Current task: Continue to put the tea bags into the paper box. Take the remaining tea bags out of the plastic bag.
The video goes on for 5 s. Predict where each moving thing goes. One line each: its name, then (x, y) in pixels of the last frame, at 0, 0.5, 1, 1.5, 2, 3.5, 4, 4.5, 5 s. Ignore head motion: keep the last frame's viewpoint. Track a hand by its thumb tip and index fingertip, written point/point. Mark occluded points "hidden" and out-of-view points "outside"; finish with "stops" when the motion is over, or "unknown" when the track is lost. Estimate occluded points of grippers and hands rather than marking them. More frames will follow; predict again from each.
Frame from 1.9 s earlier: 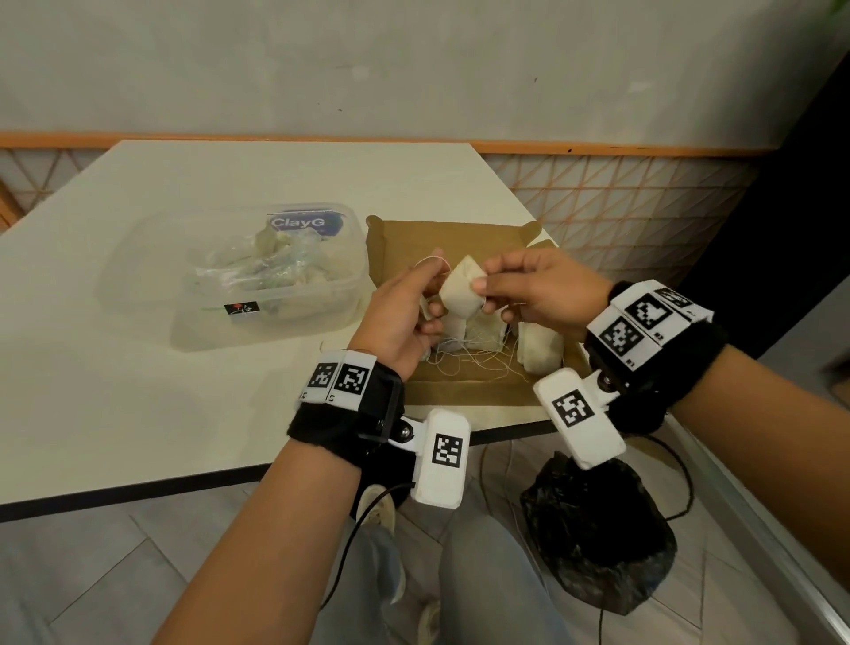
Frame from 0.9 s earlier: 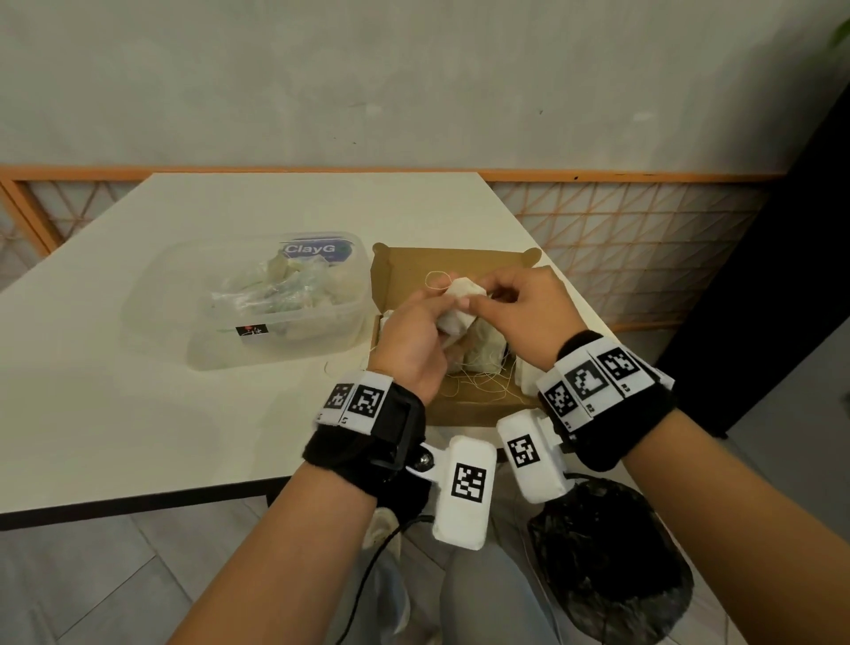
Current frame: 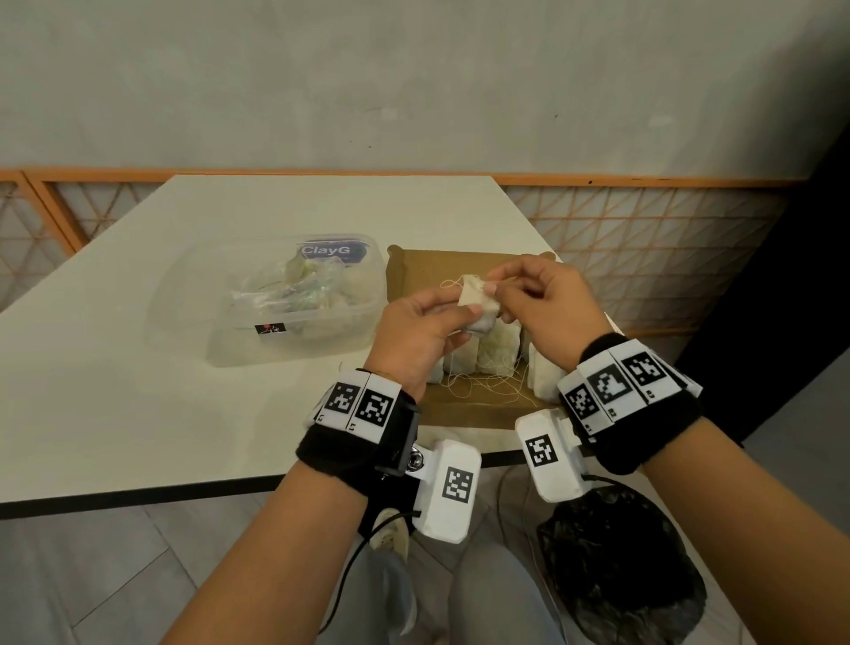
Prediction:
clear plastic container: (279, 297) (279, 297) (279, 297) (279, 297) (279, 297) (279, 297) (249, 288) (258, 326) (253, 328)
clear plastic bag: (291, 287) (291, 287) (291, 287) (291, 287) (291, 287) (291, 287) (291, 287) (279, 302) (277, 291)
white tea bag: (477, 303) (474, 310) (476, 305) (566, 388) (561, 376) (489, 355) hidden hidden hidden
left hand: (477, 308)/(471, 293) (473, 323)/(473, 303) (420, 295)/(414, 282) (400, 352)/(407, 315) (401, 356)/(405, 313) (309, 267)/(315, 266) (199, 235)/(208, 225) (251, 296)/(249, 305) (270, 252)/(295, 278)
right hand: (488, 281)/(488, 279) (481, 290)/(480, 285) (487, 295)/(493, 290) (562, 375)/(559, 365) (562, 362)/(561, 349) (393, 278)/(388, 259) (308, 319)/(292, 301) (260, 302)/(295, 307) (259, 295)/(275, 248)

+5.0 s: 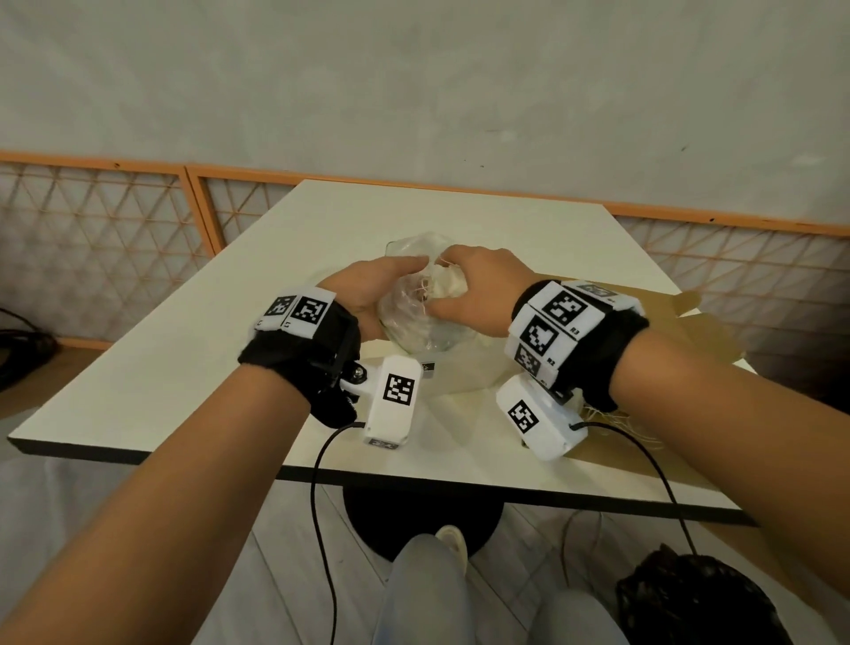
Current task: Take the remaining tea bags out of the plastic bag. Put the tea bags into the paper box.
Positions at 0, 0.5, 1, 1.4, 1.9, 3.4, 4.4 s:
clear plastic bag: (420, 299) (436, 286) (435, 291) (435, 296) (444, 309) (436, 315) (436, 315)
bunch of white tea bags: (445, 282) (472, 270) (461, 281) (481, 271) (499, 263) (637, 304) (633, 362)
left hand: (431, 263)/(444, 290) (443, 282)/(452, 276) (438, 290)/(444, 294) (433, 293)/(435, 300) (427, 287)/(427, 303) (630, 254)/(669, 290) (646, 356)/(640, 342)
right hand: (424, 303)/(435, 260) (472, 252)/(461, 250) (449, 258)/(458, 267) (472, 270)/(477, 269) (488, 260)/(504, 261) (625, 308)/(620, 302) (650, 395)/(664, 358)

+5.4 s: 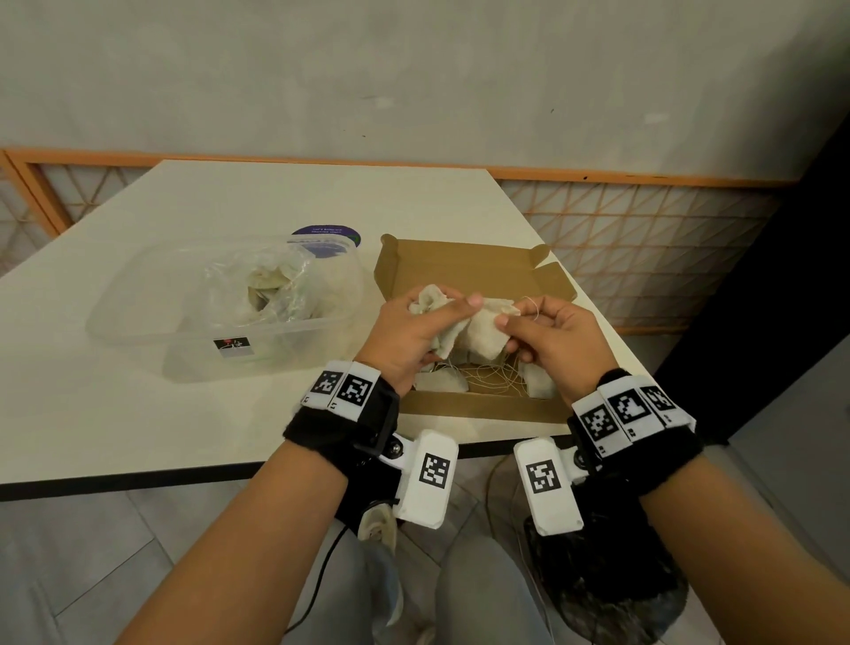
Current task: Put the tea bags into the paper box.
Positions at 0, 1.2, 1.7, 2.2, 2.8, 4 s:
bunch of white tea bags: (452, 322) (431, 299) (432, 305) (431, 306) (401, 290) (435, 311)
white tea bag: hidden hidden hidden hidden (521, 297) (496, 297)
left hand: (477, 301)/(465, 301) (446, 285)/(440, 293) (444, 286)/(441, 295) (442, 282)/(448, 291) (405, 265)/(408, 271) (455, 294)/(445, 300)
right hand: (497, 318)/(511, 317) (473, 384)/(458, 375) (503, 300)/(503, 297) (455, 341)/(456, 308) (538, 286)/(534, 287) (503, 296)/(504, 293)

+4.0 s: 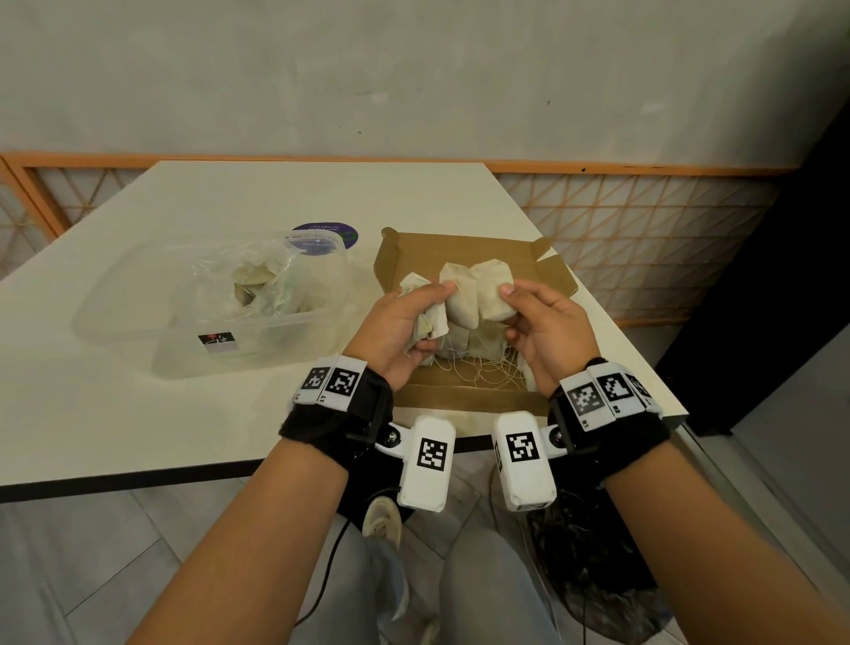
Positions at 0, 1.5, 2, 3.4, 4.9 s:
bunch of white tea bags: (432, 306) (408, 296) (406, 298) (444, 321) (411, 301)
white tea bag: (493, 290) (557, 352) (545, 366) (544, 369) hidden
white tea bag: hidden hidden hidden (477, 312) (552, 362)
left hand: (452, 288)/(441, 295) (433, 275)/(426, 265) (428, 273)/(423, 266) (479, 317)/(473, 304) (428, 267)/(428, 272)
right hand: (500, 289)/(501, 286) (563, 332)/(558, 324) (561, 345)/(545, 317) (466, 294)/(473, 291) (560, 350)/(547, 335)

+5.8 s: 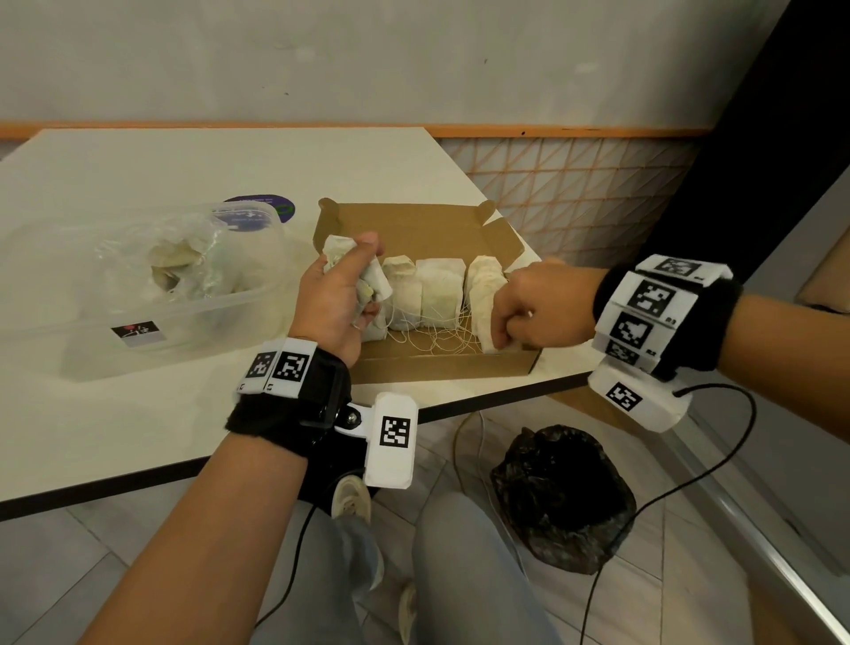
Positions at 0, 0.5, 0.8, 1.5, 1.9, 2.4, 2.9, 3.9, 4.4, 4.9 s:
bunch of white tea bags: (359, 273) (364, 278) (366, 283) (359, 268) (341, 251) (290, 277) (286, 325) (291, 323) (299, 284) (363, 260)
white tea bag: hidden (384, 264) (407, 247) (411, 252) (415, 244) (424, 268) (364, 321) (359, 323) (368, 333) (368, 333)
white tea bag: hidden hidden hidden hidden hidden hidden hidden hidden (310, 293) (411, 239)
left hand: (371, 235)/(373, 238) (357, 225)/(395, 247) (362, 241)/(392, 242) (393, 247)/(389, 250) (363, 215)/(368, 228) (301, 230)/(313, 234) (294, 280)/(289, 285) (297, 275)/(296, 281) (293, 229)/(315, 246) (379, 221)/(387, 235)
right hand: (505, 322)/(492, 347) (393, 260)/(404, 253) (397, 247)/(399, 239) (396, 285)/(414, 233) (412, 222)/(409, 219) (416, 245)/(418, 245) (362, 308)/(355, 301) (370, 332)/(360, 311) (302, 289)/(309, 283) (422, 263)/(428, 259)

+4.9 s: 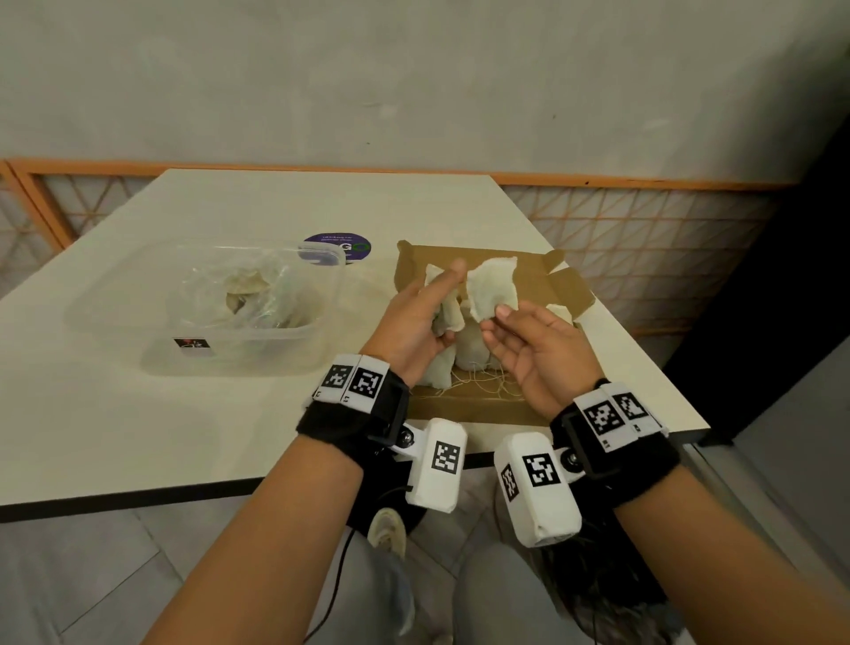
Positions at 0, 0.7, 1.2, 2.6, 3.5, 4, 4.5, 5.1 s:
white tea bag: (491, 287) (484, 320) (524, 349) hidden hidden hidden (515, 362) hidden
white tea bag: hidden hidden hidden (459, 309) (491, 300) (487, 315) (496, 316) (514, 366)
left hand: (463, 269)/(468, 281) (478, 290)/(479, 295) (456, 277)/(465, 281) (436, 285)/(468, 278) (481, 291)/(475, 291) (480, 295)/(471, 294) (485, 301)/(480, 295) (469, 291)/(468, 288)
right hand: (499, 310)/(507, 308) (497, 299)/(497, 295) (523, 336)/(522, 328) (448, 317)/(453, 310) (496, 299)/(501, 295) (504, 293)/(499, 288) (484, 300)/(486, 295) (517, 351)/(516, 349)

